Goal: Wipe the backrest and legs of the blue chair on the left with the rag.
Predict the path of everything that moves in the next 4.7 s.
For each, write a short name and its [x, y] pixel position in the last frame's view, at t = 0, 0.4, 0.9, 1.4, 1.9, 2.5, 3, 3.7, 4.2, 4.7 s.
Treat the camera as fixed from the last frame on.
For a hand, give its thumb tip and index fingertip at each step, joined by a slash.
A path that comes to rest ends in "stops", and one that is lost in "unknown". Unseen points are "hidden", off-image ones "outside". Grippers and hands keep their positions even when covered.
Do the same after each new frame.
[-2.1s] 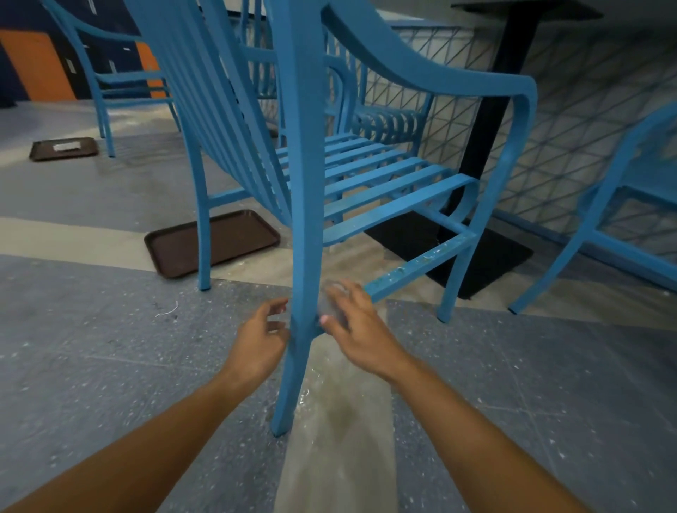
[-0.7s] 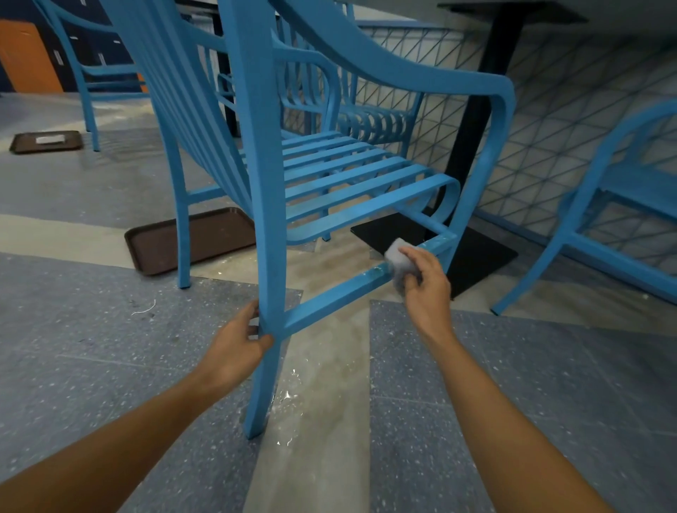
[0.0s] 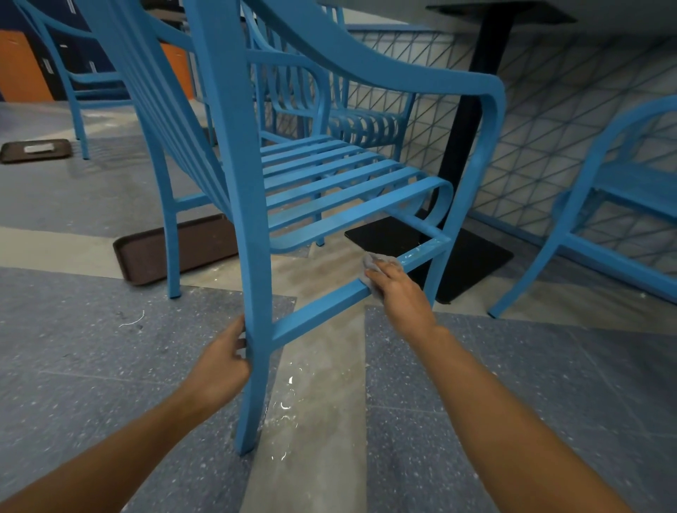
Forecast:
small grey rag: [371, 270] [390, 268] [425, 243] [394, 253] [409, 255] [420, 292] [446, 234] [421, 248] [456, 253] [422, 269]
left hand: [250, 356]/[263, 307] [244, 356]/[257, 307] [238, 343]/[254, 301] [234, 344]/[252, 303] [241, 341]/[251, 311] [392, 357]/[394, 322] [368, 297]/[361, 250] [354, 292]/[351, 274] [352, 292]/[347, 272] [349, 291]/[343, 275]
right hand: [378, 284]/[367, 261] [397, 282]/[386, 265] [425, 257]/[424, 235] [409, 266]/[389, 250] [414, 264]/[407, 250] [426, 291]/[417, 282] [456, 243]/[448, 217] [430, 263]/[414, 245] [472, 247]/[466, 231] [429, 257]/[430, 256]

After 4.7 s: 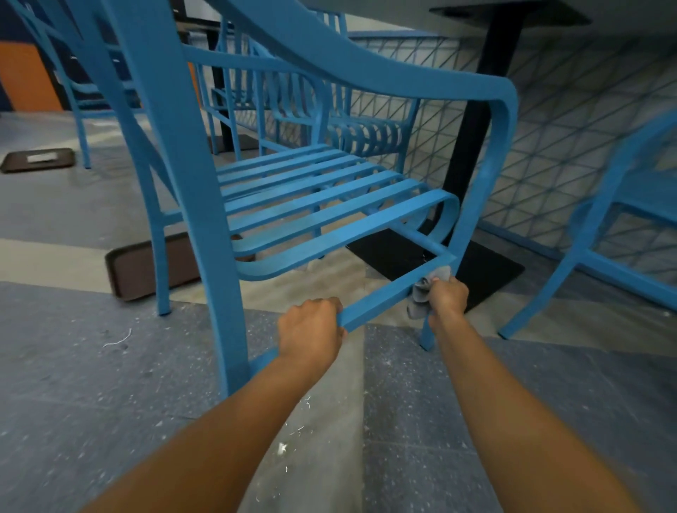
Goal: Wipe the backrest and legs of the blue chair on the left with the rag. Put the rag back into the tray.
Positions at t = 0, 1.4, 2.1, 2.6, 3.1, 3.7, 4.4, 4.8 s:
small grey rag: [425, 291] [308, 409] outside outside outside outside outside [133, 178]
left hand: [342, 319]/[337, 300] [225, 507]/[245, 445] outside unknown
right hand: [433, 277]/[435, 276] [310, 394]/[294, 387] outside outside outside outside outside/[20, 38] [132, 178]/[140, 172]

